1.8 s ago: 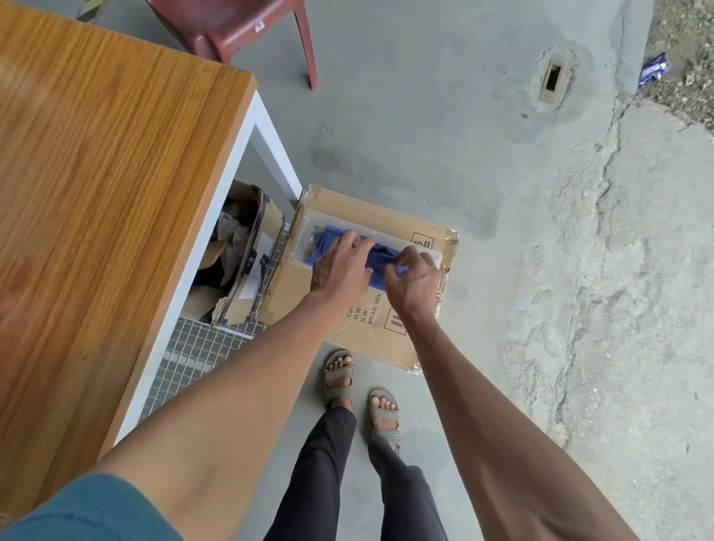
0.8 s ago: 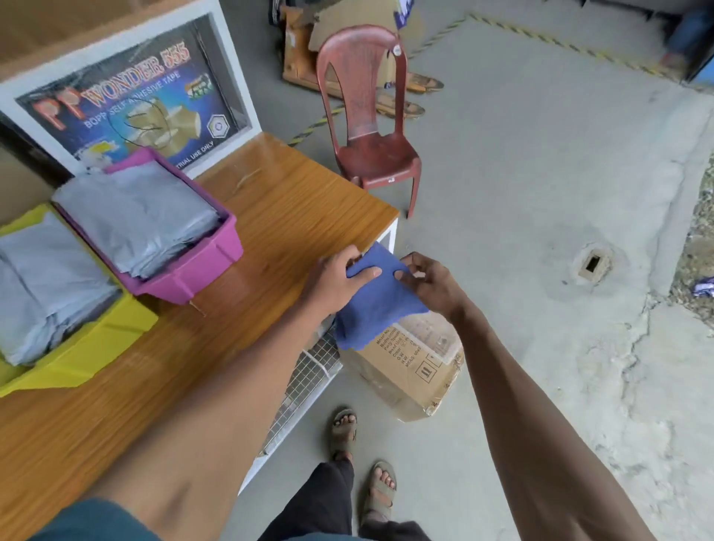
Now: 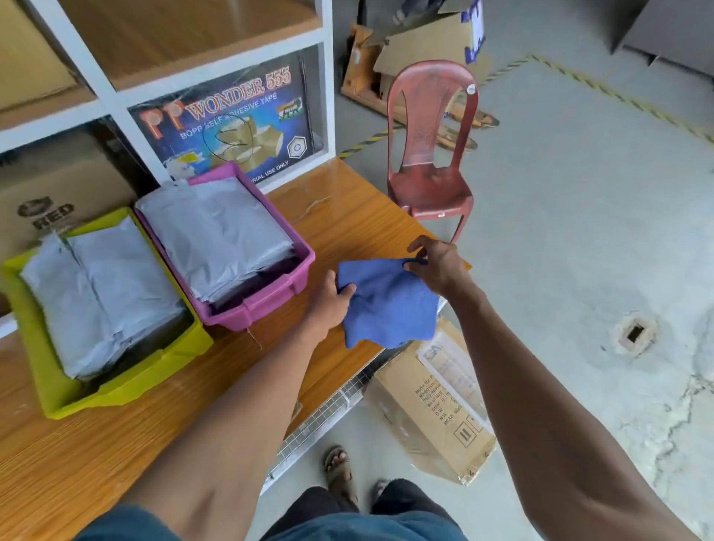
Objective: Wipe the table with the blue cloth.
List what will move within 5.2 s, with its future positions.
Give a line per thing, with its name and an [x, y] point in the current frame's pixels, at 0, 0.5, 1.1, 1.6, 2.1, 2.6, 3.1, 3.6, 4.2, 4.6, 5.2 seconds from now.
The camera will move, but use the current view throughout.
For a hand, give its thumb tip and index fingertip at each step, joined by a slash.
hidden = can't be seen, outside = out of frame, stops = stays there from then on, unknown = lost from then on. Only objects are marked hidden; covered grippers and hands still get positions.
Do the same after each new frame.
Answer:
blue cloth: [388, 301] [392, 285] [393, 279] [388, 284] [393, 259] [403, 285] [394, 281] [393, 272] [391, 273] [401, 250] [412, 243]
left hand: [351, 286]/[346, 284] [356, 289]/[351, 279] [360, 279]/[332, 259] [364, 275]/[359, 275] [369, 241]/[368, 246] [364, 274]/[359, 271] [347, 277]/[333, 263] [341, 296]/[336, 282] [339, 305]/[330, 286] [353, 290]/[338, 273] [358, 283]/[339, 265]
right hand: [409, 268]/[412, 253] [417, 244]/[403, 231] [370, 267]/[371, 251] [387, 264]/[401, 246] [408, 244]/[415, 240] [413, 246]/[410, 240] [368, 279]/[367, 262] [362, 285]/[355, 262] [359, 286]/[352, 260] [371, 259]/[362, 237] [390, 252]/[378, 232]

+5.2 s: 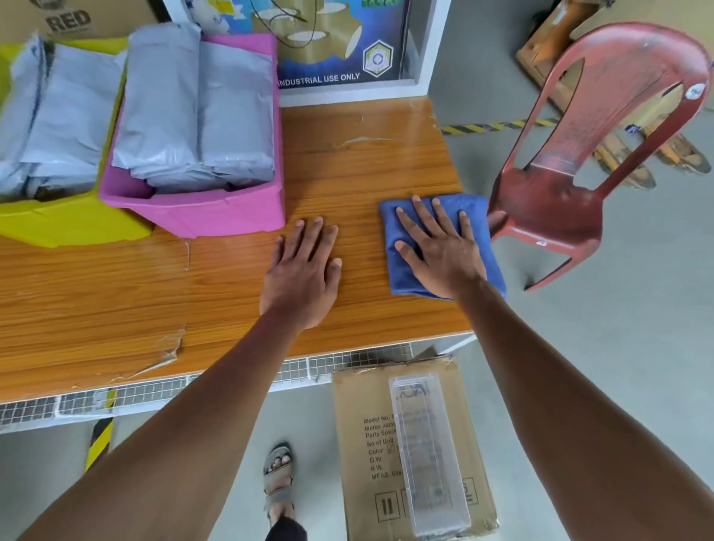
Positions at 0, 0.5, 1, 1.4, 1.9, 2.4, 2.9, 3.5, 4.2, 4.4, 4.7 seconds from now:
blue cloth: [442, 245] [437, 231] [436, 235] [440, 240] [444, 236] [429, 202] [427, 182] [419, 159] [416, 144] [423, 160] [414, 130]
left hand: [334, 257]/[328, 223] [338, 255]/[331, 222] [339, 255]/[332, 222] [340, 256]/[332, 222] [339, 256]/[333, 222] [352, 231]/[348, 199] [357, 186]/[351, 158] stops
right hand: [402, 241]/[406, 208] [401, 226]/[405, 194] [396, 230]/[402, 196] [401, 237]/[407, 202] [408, 232]/[414, 198] [392, 195]/[399, 165] [398, 172]/[403, 153] [389, 150]/[395, 129] [390, 135]/[400, 114] [391, 150]/[401, 128] [389, 123]/[402, 102]

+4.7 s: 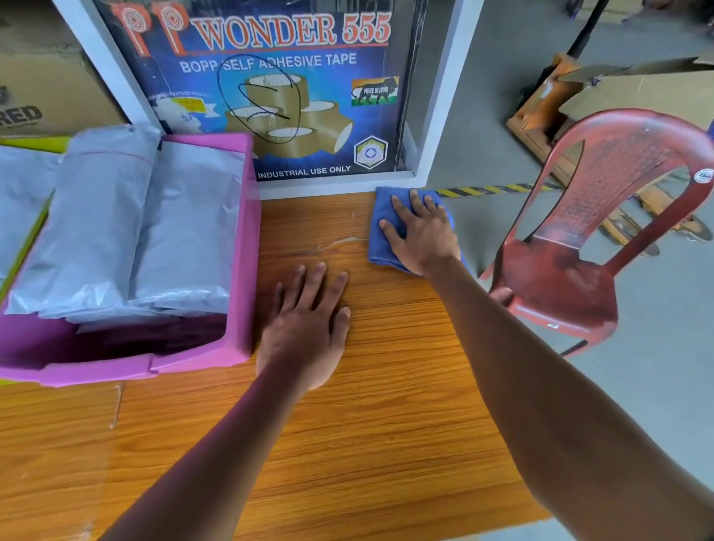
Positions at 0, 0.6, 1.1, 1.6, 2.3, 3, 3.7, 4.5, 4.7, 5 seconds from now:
blue cloth: [413, 230] [414, 247] [411, 249] [415, 245] [405, 251] [378, 245] [354, 244] [378, 282] [358, 256] [346, 306]
left hand: [344, 305]/[340, 268] [344, 293]/[337, 257] [342, 278]/[334, 244] [343, 279]/[334, 244] [339, 280]/[334, 246] [324, 319]/[309, 281] [318, 328]/[306, 291] [329, 427]/[342, 377] [330, 420]/[344, 373] [327, 421]/[334, 386]
right hand: [385, 224]/[399, 198] [382, 243]/[398, 213] [379, 247]/[393, 216] [381, 242]/[391, 211] [352, 251]/[366, 217] [320, 244]/[336, 211] [299, 248]/[311, 213] [313, 286]/[329, 244] [294, 256]/[311, 220] [304, 287]/[306, 261]

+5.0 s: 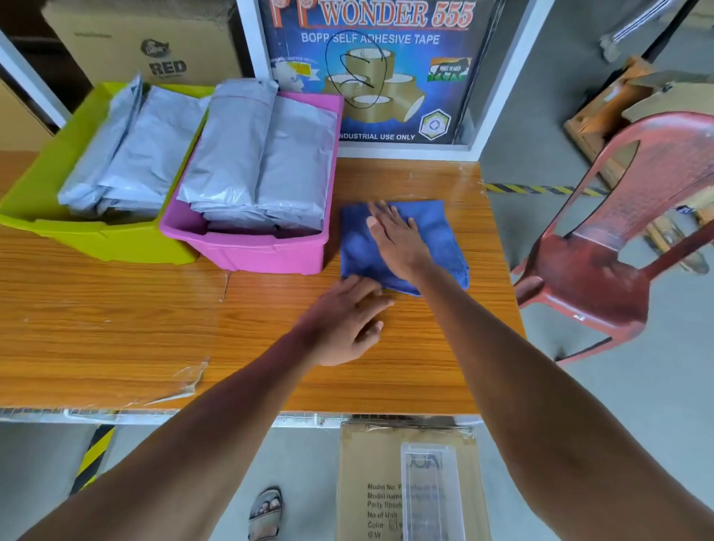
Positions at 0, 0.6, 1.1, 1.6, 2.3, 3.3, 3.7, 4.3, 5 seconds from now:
blue cloth: [400, 245] [398, 246] [398, 239] [385, 219] [382, 196] [380, 207] [379, 204] [378, 188] [377, 189]
left hand: [379, 321]/[387, 299] [419, 245]/[418, 217] [439, 234]/[419, 209] [425, 214]/[410, 189] [418, 191]/[397, 168] [420, 201]/[396, 174] [415, 200]/[394, 173] [414, 180]/[389, 158] [406, 179]/[386, 157]
right hand: [371, 223]/[372, 206] [465, 241]/[462, 213] [460, 238]/[459, 213] [446, 227]/[454, 201] [444, 217]/[445, 189] [442, 209]/[444, 190] stops

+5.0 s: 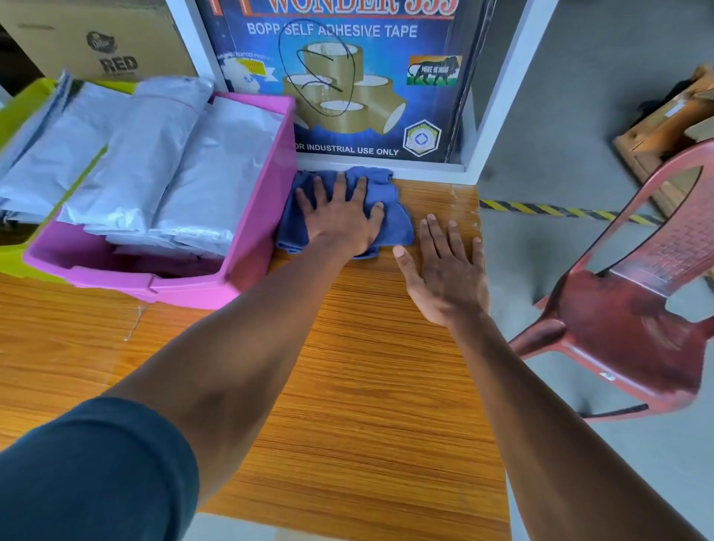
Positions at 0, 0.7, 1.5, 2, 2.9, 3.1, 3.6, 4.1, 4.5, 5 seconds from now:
blue cloth: [344, 212] [336, 211] [345, 216] [335, 215] [334, 232] [331, 249] [338, 262] [331, 270] [300, 383] [287, 427]
left hand: [377, 203]/[358, 174] [384, 208]/[368, 179] [394, 221]/[389, 189] [377, 213]/[348, 182] [378, 233]/[353, 198] [378, 258]/[355, 216] [395, 277]/[373, 231] [384, 285]/[363, 237] [360, 414]/[345, 339] [344, 471]/[335, 384]
right hand: [402, 248]/[427, 218] [378, 273]/[430, 218] [377, 274]/[431, 218] [380, 267]/[431, 218] [405, 253]/[430, 220] [406, 253]/[430, 220] [413, 252]/[430, 221] [413, 255]/[429, 223] [404, 331]/[425, 290] [405, 332]/[424, 292]

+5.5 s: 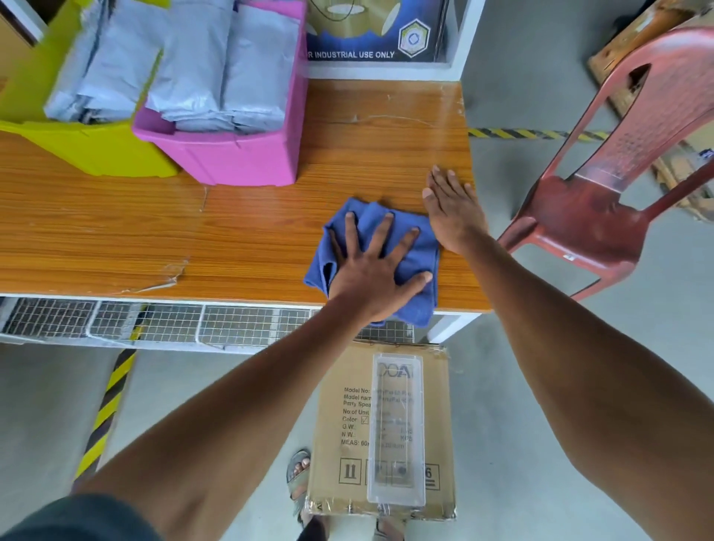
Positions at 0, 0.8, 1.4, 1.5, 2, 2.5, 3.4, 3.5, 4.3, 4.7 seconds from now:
blue cloth: [376, 262] [295, 246] [270, 245] [294, 250] [297, 259] [276, 263] [267, 261] stops
pink bin of grey packets: [228, 87] [228, 87] [228, 87] [228, 87] [228, 87] [228, 87] [230, 84] [229, 83] [316, 98] [404, 100]
left hand: [427, 276]/[411, 229] [339, 249]/[316, 211] [311, 241]/[282, 208] [337, 253]/[317, 213] [338, 264]/[321, 222] [275, 229]/[267, 212] [174, 142]/[180, 120] [178, 140]/[183, 121] [284, 168]/[283, 153] [371, 177]/[398, 143]
right hand: [427, 192]/[432, 172] [412, 220]/[432, 189] [387, 226]/[409, 193] [387, 226]/[408, 193] [373, 240]/[392, 205] [356, 233]/[374, 207] [245, 151]/[247, 118] [242, 152]/[245, 118] [330, 179]/[330, 154] [435, 174]/[434, 137]

